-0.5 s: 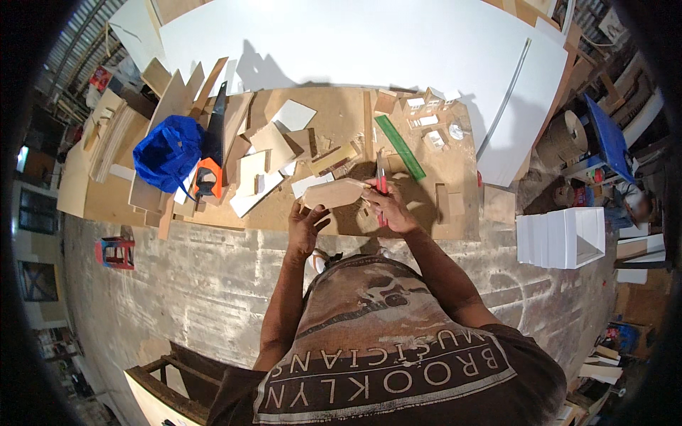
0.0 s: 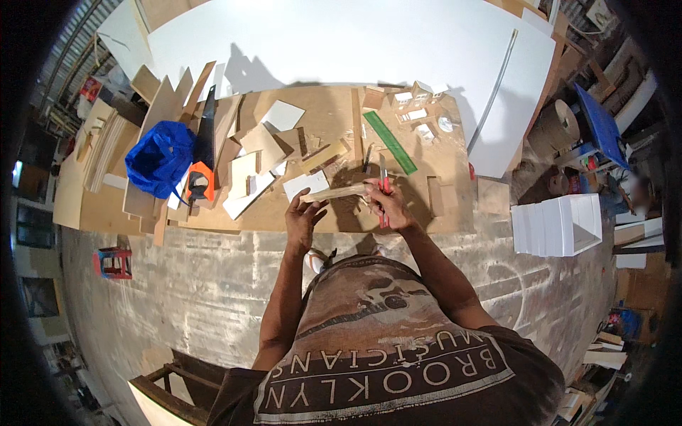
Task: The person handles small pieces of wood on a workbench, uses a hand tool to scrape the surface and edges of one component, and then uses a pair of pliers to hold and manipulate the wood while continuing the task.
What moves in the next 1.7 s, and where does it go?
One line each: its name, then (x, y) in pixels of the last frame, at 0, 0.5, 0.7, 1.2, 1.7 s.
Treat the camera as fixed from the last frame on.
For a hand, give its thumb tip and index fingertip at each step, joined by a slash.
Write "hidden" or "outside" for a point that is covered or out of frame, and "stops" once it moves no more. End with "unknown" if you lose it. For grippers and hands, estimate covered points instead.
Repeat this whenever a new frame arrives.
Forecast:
tapered wooden piece: (336, 193) (361, 186) (367, 186) (353, 211) (368, 226)
red utility knife: (384, 194) (407, 195) (410, 194) (379, 221) (396, 205)
left hand: (317, 202)/(310, 189) (341, 194)/(339, 187) (348, 193)/(345, 190) (342, 198)/(351, 188) (361, 209)/(370, 201)
right hand: (368, 190)/(364, 184) (392, 185)/(392, 185) (398, 186)/(399, 190) (370, 228)/(370, 231) (385, 201)/(379, 201)

